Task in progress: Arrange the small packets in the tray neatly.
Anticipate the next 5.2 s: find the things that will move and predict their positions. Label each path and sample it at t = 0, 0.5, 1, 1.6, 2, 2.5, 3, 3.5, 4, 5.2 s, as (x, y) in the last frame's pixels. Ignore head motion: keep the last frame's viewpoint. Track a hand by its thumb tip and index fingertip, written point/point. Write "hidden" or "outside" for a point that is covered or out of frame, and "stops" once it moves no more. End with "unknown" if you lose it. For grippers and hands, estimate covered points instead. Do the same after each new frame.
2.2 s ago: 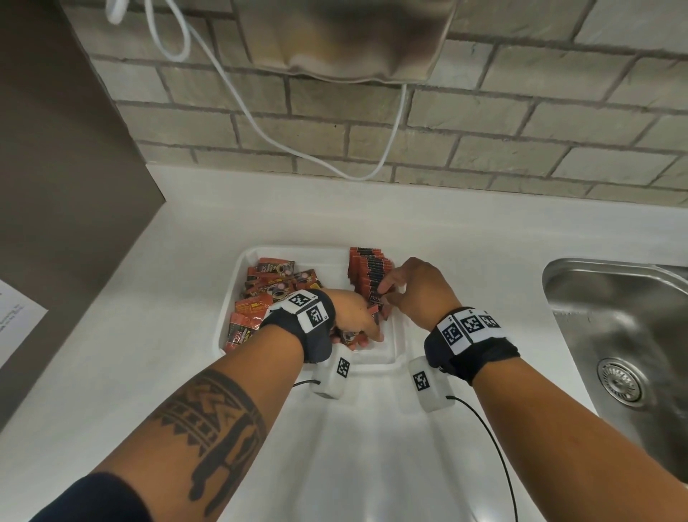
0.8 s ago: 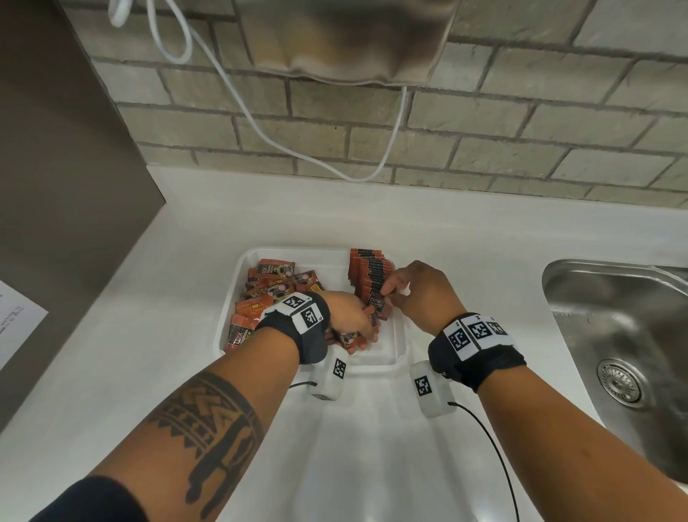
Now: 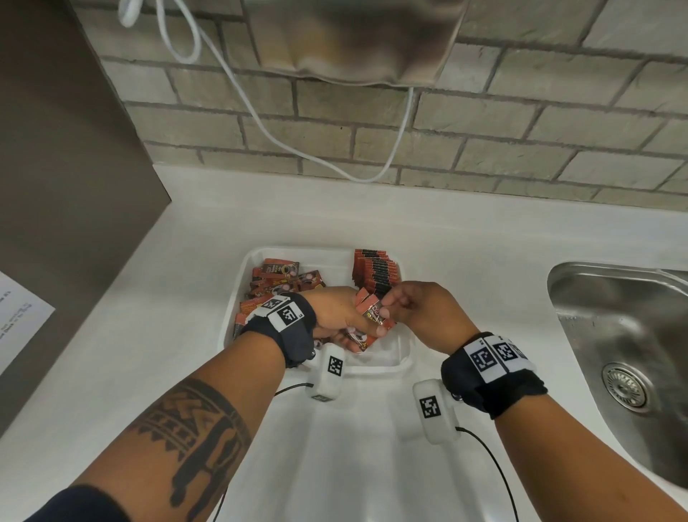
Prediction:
small bunch of orange coffee packets: (359, 336) (330, 321) (355, 340) (357, 341) (350, 336) (338, 329) (341, 307) (356, 343) (356, 342) (346, 328)
orange coffee packet: (372, 311) (386, 315) (382, 310) (383, 309) (381, 312) hidden hidden hidden hidden hidden
orange coffee packet: hidden hidden hidden hidden hidden (375, 289) (386, 301) (383, 314) (383, 315) hidden
left hand: (385, 335)/(384, 327) (358, 312)/(333, 315) (385, 342)/(364, 346) (385, 344)/(363, 346) (378, 337)/(371, 337) (392, 321)/(402, 309) (363, 323)/(348, 324) (386, 349)/(364, 346) (386, 347)/(364, 343) (392, 315)/(394, 311)
right hand: (382, 312)/(384, 308) (397, 303)/(394, 303) (389, 303)/(382, 307) (389, 305)/(384, 298) (395, 295)/(391, 294) (392, 286)/(392, 281) (404, 281)/(404, 283) (393, 302)/(387, 305) (388, 313)/(383, 302) (396, 280)/(400, 277)

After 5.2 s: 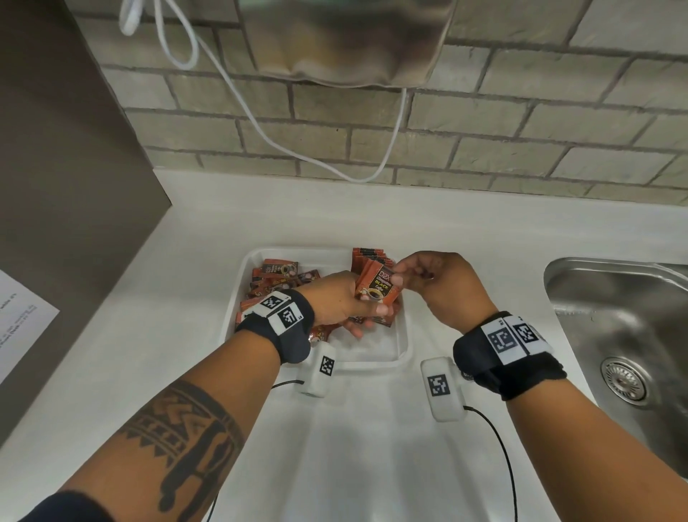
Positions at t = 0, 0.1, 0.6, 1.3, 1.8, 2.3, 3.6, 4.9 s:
small bunch of orange coffee packets: (344, 324) (342, 325) (338, 325) (334, 314) (358, 343) (357, 343) (329, 314) (355, 343)
orange coffee packet: (378, 284) (377, 284) (374, 284) (381, 306) (382, 312) (383, 312) hidden hidden
left hand: (389, 311)/(391, 307) (389, 312)/(390, 308) (389, 306)/(392, 286) (341, 305)/(327, 313) (381, 344)/(366, 348) (381, 346)/(366, 351) (364, 325)/(340, 328) (381, 344)/(373, 347)
right hand: (393, 276)/(396, 273) (392, 277)/(395, 275) (391, 285)/(392, 280) (393, 293)/(392, 296) (391, 304)/(386, 302) (389, 307)/(385, 300) (394, 290)/(392, 294) (385, 301)/(386, 294)

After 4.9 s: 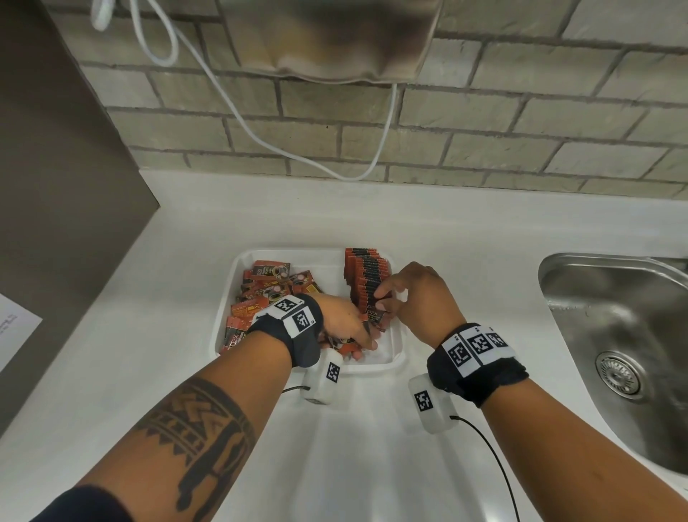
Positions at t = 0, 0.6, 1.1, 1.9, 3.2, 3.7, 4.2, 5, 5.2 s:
orange coffee packet: hidden (367, 291) (375, 321) (378, 321) hidden hidden hidden hidden hidden
handful of orange coffee packets: (264, 293) (264, 293) (264, 293) (264, 293) (264, 293) (305, 328) (294, 321) (276, 305) (271, 303)
left hand: (375, 346)/(367, 349) (375, 317)/(385, 311) (348, 329)/(331, 331) (368, 346)/(370, 342) (364, 339)/(357, 342) (322, 312)/(331, 282) (320, 304)/(319, 289) (295, 286)/(295, 283) (293, 278)/(292, 275)
right hand: (379, 302)/(379, 295) (377, 284)/(380, 281) (382, 311)/(379, 310) (378, 314)/(374, 310) (391, 305)/(383, 297) (312, 339)/(329, 340) (288, 348)/(307, 327) (303, 346)/(312, 316) (305, 345)/(315, 311)

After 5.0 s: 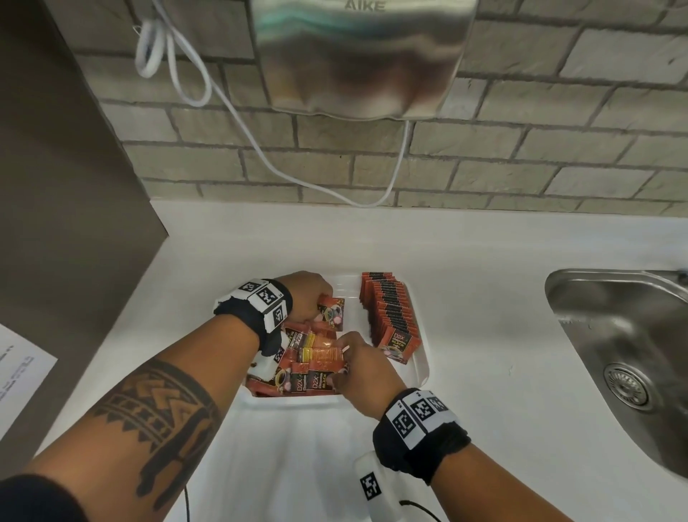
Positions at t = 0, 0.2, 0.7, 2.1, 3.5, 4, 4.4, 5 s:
handful of orange coffee packets: (319, 338) (316, 336) (315, 331) (330, 296) (303, 292) (335, 303) (323, 305) (308, 305)
stack of orange coffee packets: hidden hidden hidden hidden (366, 296) (387, 300) (381, 296) (372, 289)
left hand: (316, 313)/(316, 310) (314, 305)/(313, 302) (315, 288)/(316, 282) (300, 281)/(311, 269) (311, 271)/(309, 258) (334, 282)/(335, 269) (334, 285)/(342, 274) (324, 302)/(328, 283)
right hand: (330, 374)/(335, 343) (331, 373)/(339, 338) (323, 359)/(330, 347) (364, 300)/(370, 290) (362, 305)/(365, 283) (382, 282)/(373, 262) (319, 314)/(334, 255) (360, 283)/(354, 267)

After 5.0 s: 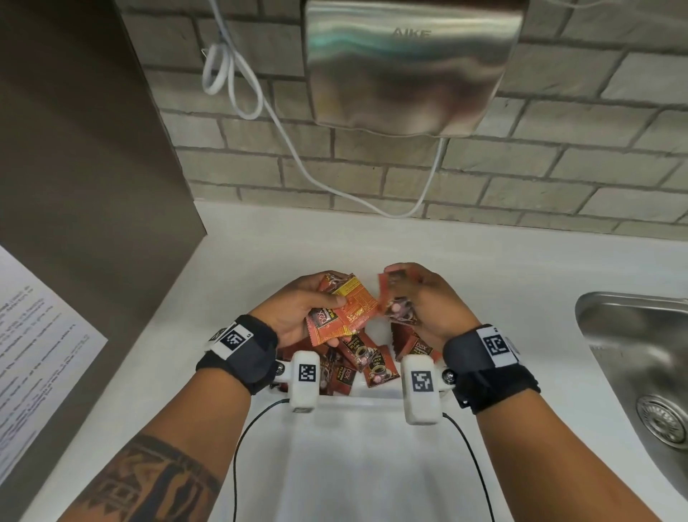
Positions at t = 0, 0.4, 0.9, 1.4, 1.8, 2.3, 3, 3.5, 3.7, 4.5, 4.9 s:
handful of orange coffee packets: (340, 308) (333, 309) (345, 291) (342, 291) (346, 285) (343, 277) (339, 278) (339, 282) (334, 279) stops
stack of orange coffee packets: (399, 298) (403, 288) (396, 301) (399, 297) (394, 288) (399, 292) (385, 293) (387, 294) (394, 290) (387, 295) (382, 283)
left hand: (352, 307)/(356, 289) (347, 280)/(352, 284) (350, 278)/(351, 269) (349, 288)/(350, 264) (359, 286)/(351, 263) (339, 269)/(344, 259) (349, 286)/(346, 264) (340, 271)/(346, 267) (331, 271)/(336, 269) (346, 278)/(344, 260) (352, 281)/(351, 261)
right hand: (387, 291)/(382, 275) (371, 292)/(381, 280) (389, 269)/(390, 268) (386, 286)/(385, 263) (367, 295)/(378, 272) (371, 301)/(376, 269) (353, 301)/(369, 277) (349, 304)/(366, 284) (360, 296)/(368, 279) (373, 300)/(360, 287) (352, 291)/(368, 264)

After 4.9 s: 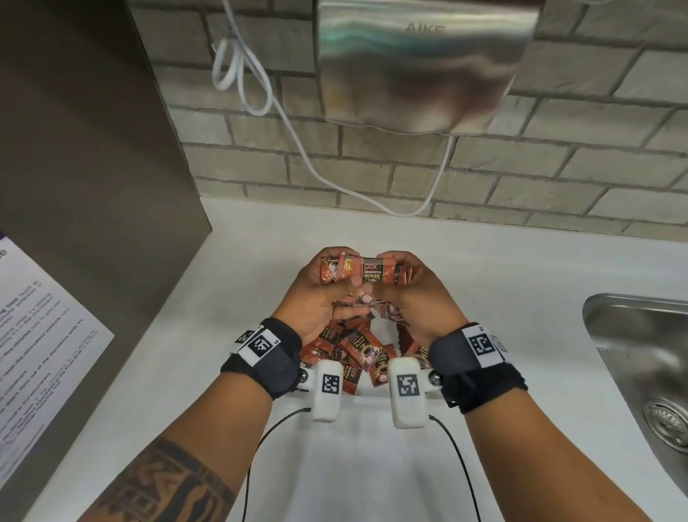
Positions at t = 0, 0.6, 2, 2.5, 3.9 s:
stack of orange coffee packets: (390, 282) (404, 279) (400, 281) (391, 297) (393, 304)
left hand: (359, 280)/(358, 260) (348, 275)/(350, 262) (365, 290)/(350, 268) (369, 294)/(356, 278) (386, 315)/(375, 278)
right hand: (360, 289)/(376, 263) (372, 279)/(380, 270) (374, 290)/(378, 261) (357, 294)/(358, 283) (364, 297)/(368, 282)

